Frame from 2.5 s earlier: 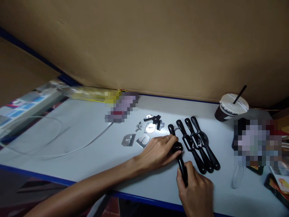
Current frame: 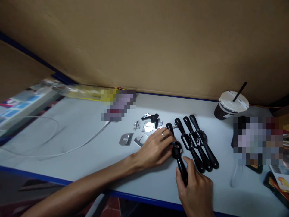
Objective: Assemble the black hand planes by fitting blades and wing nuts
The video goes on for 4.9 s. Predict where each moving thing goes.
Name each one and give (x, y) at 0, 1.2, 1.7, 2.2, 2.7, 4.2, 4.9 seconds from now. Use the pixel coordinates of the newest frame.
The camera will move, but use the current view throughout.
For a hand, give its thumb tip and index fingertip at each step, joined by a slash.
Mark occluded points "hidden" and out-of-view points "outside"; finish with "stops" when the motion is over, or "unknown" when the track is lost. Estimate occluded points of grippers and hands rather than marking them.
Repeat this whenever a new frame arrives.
black hand plane: (177, 149) (176, 150) (176, 150) (177, 150) (176, 150) (175, 158) (175, 157)
silver wing nut: (178, 148) hidden (178, 147) (178, 147) (178, 148) (175, 155) (175, 154)
left hand: (172, 144)/(176, 144) (173, 150)/(179, 152) (172, 146)/(177, 148) (173, 147)/(179, 149) (171, 144)/(178, 142) (169, 160)/(176, 150) (169, 160)/(176, 151)
right hand: (183, 167)/(182, 160) (182, 167)/(181, 161) (182, 167)/(182, 160) (182, 168)/(182, 160) (182, 167)/(182, 160) (187, 175)/(185, 162) (191, 169)/(181, 152)

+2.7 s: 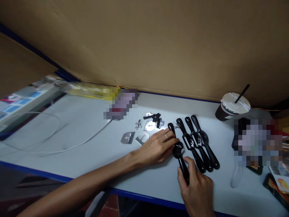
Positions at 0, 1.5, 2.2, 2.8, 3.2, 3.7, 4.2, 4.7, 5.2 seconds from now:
black hand plane: (178, 150) (176, 157) (176, 157) stops
silver wing nut: (180, 148) (177, 154) (177, 153) (177, 151) stops
left hand: (173, 144)/(180, 142) (171, 159)/(177, 150) (171, 160)/(177, 151) (170, 156)/(175, 148) (169, 155)/(174, 150) stops
right hand: (183, 167)/(183, 160) (188, 175)/(186, 162) (192, 168)/(182, 152) (190, 167)/(181, 152) (188, 165)/(182, 154) (188, 166)/(182, 155) (184, 165)/(181, 149) stops

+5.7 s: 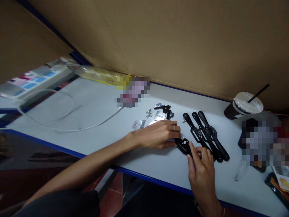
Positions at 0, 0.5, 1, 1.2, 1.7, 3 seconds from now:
right hand: (191, 155)/(189, 140) (192, 155)/(188, 140) (192, 155)/(188, 139) (191, 154)/(188, 141) (192, 155)/(186, 143) (193, 155)/(189, 153)

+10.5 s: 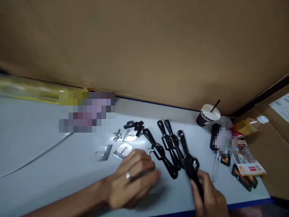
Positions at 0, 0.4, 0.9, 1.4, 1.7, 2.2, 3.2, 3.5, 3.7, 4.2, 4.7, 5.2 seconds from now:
black hand plane: (191, 165) (187, 140) (186, 138) stops
black hand plane: (158, 151) (158, 151) (158, 151) (166, 148) (169, 148) (167, 148) stops
silver wing nut: (195, 163) (190, 138) (188, 135) stops
small black cap plate: (140, 130) (140, 130) (140, 130) (140, 130) (140, 130) (143, 129) (148, 132) (158, 140) (163, 144) (164, 144) (158, 141) (164, 144)
left hand: (147, 173)/(161, 173) (141, 126)/(147, 127) (138, 134)/(141, 140) (139, 129)/(142, 132) (129, 121)/(137, 121) (141, 133)/(145, 127) (148, 132)/(147, 132) (157, 138)/(157, 137) (161, 143)/(159, 144) (161, 143)/(163, 146) (161, 140)/(160, 142) (169, 144)/(168, 147)
right hand: (194, 182)/(192, 176) (190, 150)/(190, 152) (178, 153)/(180, 151) (174, 161)/(172, 155) (175, 162)/(176, 156) (173, 165)/(174, 155) (173, 167)/(174, 156) (173, 167)/(173, 156) (174, 167)/(174, 156) (174, 167)/(173, 156) (177, 166)/(174, 158) (178, 165)/(174, 157)

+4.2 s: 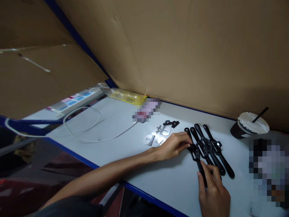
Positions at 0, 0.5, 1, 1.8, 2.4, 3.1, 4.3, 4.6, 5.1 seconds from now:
small black cap plate: (192, 148) (189, 145) (195, 151) (196, 152) (194, 152) (196, 153) hidden hidden hidden
slotted steel blade: hidden hidden hidden (167, 129) (165, 128) (199, 142) (198, 151) (195, 153) (194, 153)
left hand: (190, 145)/(191, 147) (190, 141)/(189, 143) (198, 147)/(196, 151) (165, 134)/(170, 128) (170, 129)/(170, 127) (201, 137)/(201, 140) (201, 148)/(200, 151) (198, 149)/(197, 152) (196, 149)/(199, 152)
right hand: (201, 173)/(201, 162) (204, 173)/(201, 164) (205, 173)/(201, 163) (205, 174)/(201, 163) stops

